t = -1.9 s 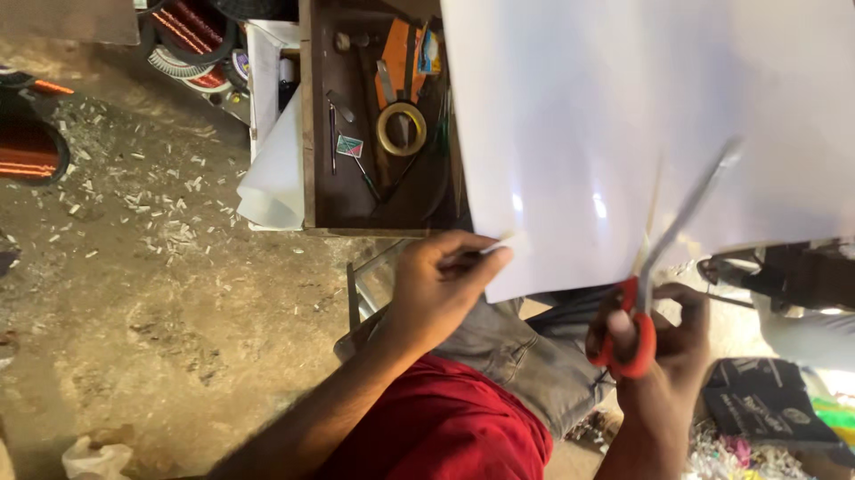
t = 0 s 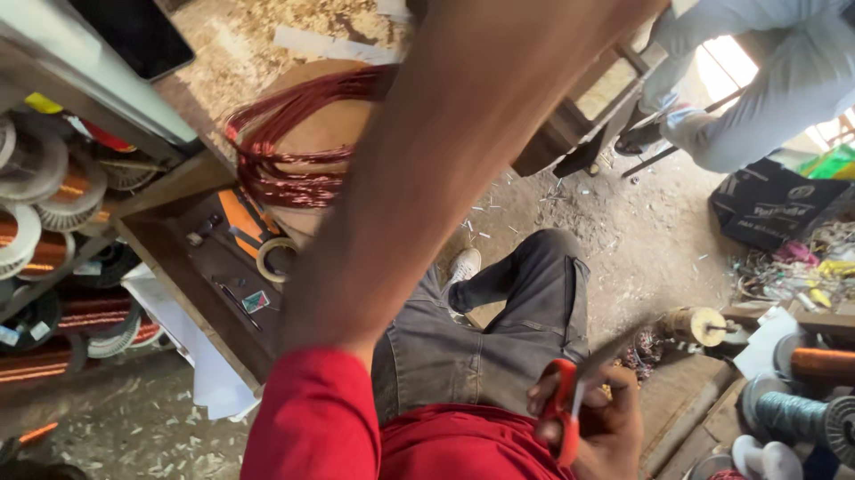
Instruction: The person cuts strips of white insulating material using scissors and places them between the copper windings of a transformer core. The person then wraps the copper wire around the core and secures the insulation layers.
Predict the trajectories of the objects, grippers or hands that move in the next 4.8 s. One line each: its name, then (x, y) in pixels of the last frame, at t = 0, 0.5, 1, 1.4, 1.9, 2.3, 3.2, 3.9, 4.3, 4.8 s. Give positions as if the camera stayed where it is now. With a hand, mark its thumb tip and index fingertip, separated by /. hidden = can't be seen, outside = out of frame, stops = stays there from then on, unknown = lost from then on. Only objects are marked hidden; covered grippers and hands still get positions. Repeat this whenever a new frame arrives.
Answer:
red-handled scissors: (583, 380) (621, 312) (634, 274) (585, 327) (524, 367) (524, 364) (518, 363) (518, 364) (522, 367) (524, 358)
large white insulation sheet: hidden (556, 134) (550, 138) (545, 154) (555, 206) (545, 210) (537, 214) (535, 222) (530, 201) (522, 204)
small white template piece: hidden (482, 237) (476, 260) (470, 250) (475, 269) (477, 275) (468, 281) (469, 283) (453, 232) (458, 260)
right hand: (538, 422)/(575, 374) (564, 355)/(570, 329) (558, 268)/(577, 270) (518, 370)/(529, 336) (525, 462)/(505, 399) (524, 453)/(513, 403) (508, 459)/(514, 412) (500, 444)/(518, 420) (505, 443)/(529, 421) (518, 446)/(516, 397)

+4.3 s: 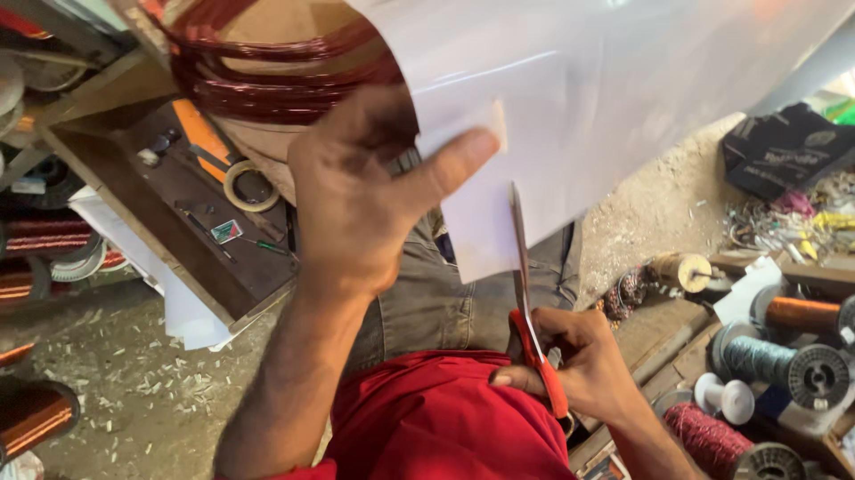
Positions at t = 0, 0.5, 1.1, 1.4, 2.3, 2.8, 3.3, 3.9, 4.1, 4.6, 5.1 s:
red-handled scissors: (525, 304) (533, 297) (535, 295) (532, 297) (542, 290) (541, 289) (540, 293) (537, 282) (537, 282) (536, 284) (544, 291)
large white insulation sheet: (588, 87) (571, 94) (572, 94) (557, 86) (543, 90) (537, 92) (525, 78) (529, 81) (532, 87) (534, 88) (560, 62)
small white template piece: (468, 133) (470, 174) (472, 174) (472, 175) (470, 163) (467, 163) (465, 145) (456, 136) (453, 135) (450, 137) (431, 37)
left hand: (480, 157)/(460, 120) (481, 183)/(456, 165) (484, 183)/(460, 164) (481, 188)/(458, 164) (483, 171)/(447, 162) (483, 178)/(440, 175) (481, 162)/(455, 134) (470, 152)/(450, 105) (471, 154)/(451, 111) (465, 155)/(448, 114) (431, 65)/(408, 36)
right hand: (501, 382)/(527, 360) (521, 393)/(518, 337) (504, 376)/(523, 351) (496, 369)/(518, 350) (518, 381)/(506, 318) (504, 365)/(511, 331) (514, 344)/(520, 339) (520, 373)/(503, 302) (513, 370)/(509, 311) (504, 346)/(505, 324) (517, 348)/(518, 330)

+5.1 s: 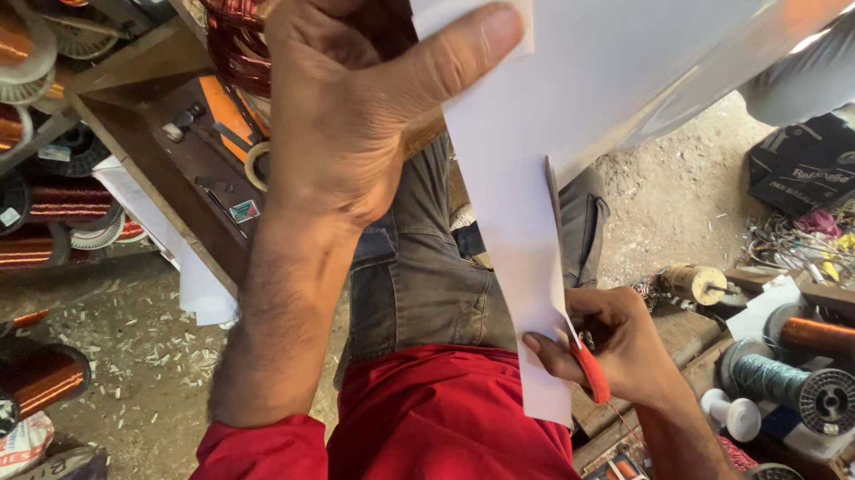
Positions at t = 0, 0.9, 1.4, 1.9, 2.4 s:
red-handled scissors: (565, 293) (562, 263) (559, 265) (566, 249) (555, 233)
large white insulation sheet: (621, 60) (607, 66) (620, 70) (677, 79) (682, 76)
small white template piece: (488, 27) (487, 87) stops
left hand: (484, 56)/(464, 24) (499, 110)/(474, 55) (501, 109)/(476, 50) (510, 107)/(478, 79) (502, 119)/(470, 99)
right hand: (534, 348)/(535, 331) (523, 343)/(525, 298) (527, 320)/(533, 311) (543, 353)/(531, 287) (517, 330)/(518, 275)

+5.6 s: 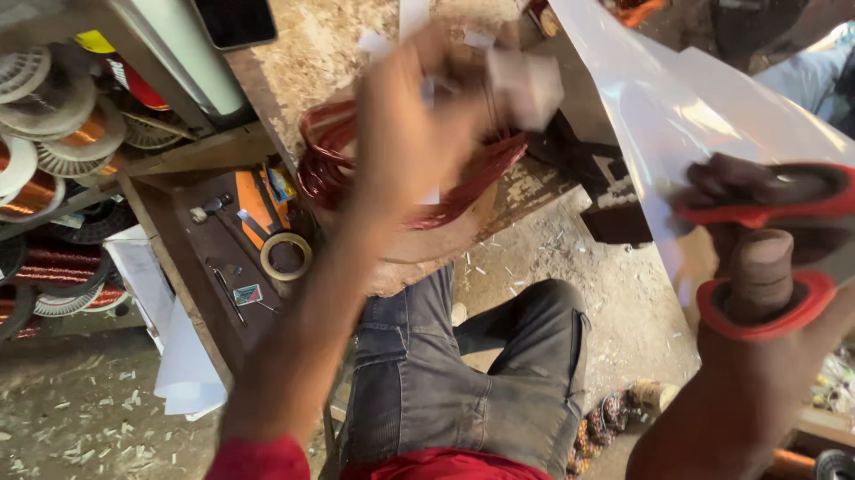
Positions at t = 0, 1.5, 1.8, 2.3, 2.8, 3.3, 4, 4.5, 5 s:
red-handled scissors: (755, 233) (571, 434) (577, 409) (581, 407) (573, 407) (570, 407) (581, 415) (574, 413) (574, 421)
large white insulation sheet: (708, 133) (695, 250) (685, 259) (682, 266) (679, 272) (672, 267) (661, 273) (653, 277) (671, 284)
small white template piece: hidden (592, 301) (581, 311) (577, 320) (575, 324) (578, 324) (567, 310) (568, 312) (581, 270)
right hand: (775, 251)/(759, 193) outside/(550, 475) outside/(557, 458) outside/(562, 465) outside/(560, 471) outside/(557, 466) outside/(566, 466) outside outside

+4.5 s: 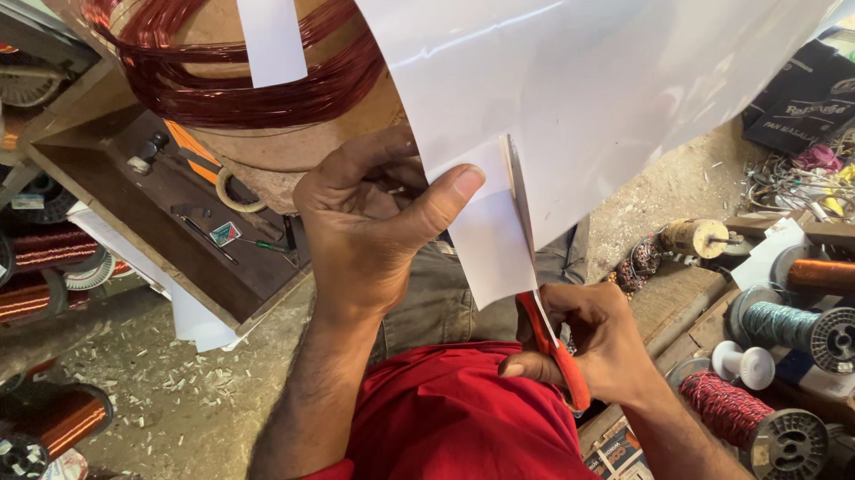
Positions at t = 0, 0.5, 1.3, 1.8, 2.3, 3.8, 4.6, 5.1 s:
red-handled scissors: (534, 280) (540, 287) (537, 291) (533, 290) (548, 295) (538, 283) (537, 259) (531, 262)
large white insulation sheet: (581, 87) (588, 88) (542, 95) (502, 85) (522, 92) (534, 64) stops
small white template piece: (474, 169) (458, 104) (469, 185) (470, 185) (463, 145) (435, 83) (454, 124) (453, 127)
white insulation strip: (492, 247) (488, 237) (492, 274) (490, 267) (494, 269) (478, 260) (486, 258) (487, 257)
left hand: (459, 184)/(437, 153) (447, 138)/(406, 84) (457, 199)/(431, 151) (455, 196)/(430, 136) (448, 156)/(408, 96) (414, 95)/(377, 44) (439, 137)/(404, 96) (435, 142)/(396, 92)
right hand: (507, 371)/(536, 349) (515, 375)/(543, 357) (513, 388)/(513, 338) (516, 350)/(510, 338) (532, 393)/(518, 320) (517, 350)/(516, 325) (513, 364)/(518, 309) (499, 345)/(500, 304)

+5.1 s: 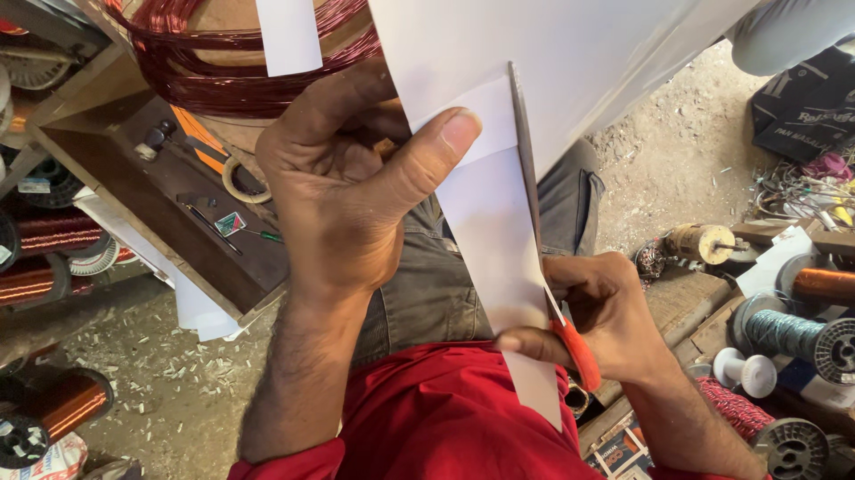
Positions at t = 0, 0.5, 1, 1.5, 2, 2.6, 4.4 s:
red-handled scissors: (542, 260) (554, 260) (555, 227) (552, 224) (545, 218) (532, 220) (462, 337)
large white insulation sheet: (561, 60) (608, 34) (650, 20) (654, 26) (645, 33) (642, 39) (117, 120)
small white template piece: (473, 120) (456, 17) (475, 74) (468, 82) (475, 102) (473, 108) (279, 229)
white insulation strip: (502, 253) (497, 232) (502, 226) (495, 225) (494, 222) (491, 221) (324, 253)
left hand: (454, 134)/(417, 82) (424, 51)/(392, 21) (457, 95)/(406, 45) (445, 97)/(399, 52) (453, 112)/(408, 59) (452, 112)/(414, 58) (300, 248)/(255, 221)
right hand: (508, 343)/(510, 302) (521, 330)/(522, 313) (527, 344)/(514, 269) (510, 333)/(508, 275) (512, 341)/(504, 267) (493, 325)/(493, 273) (461, 303)/(466, 244)

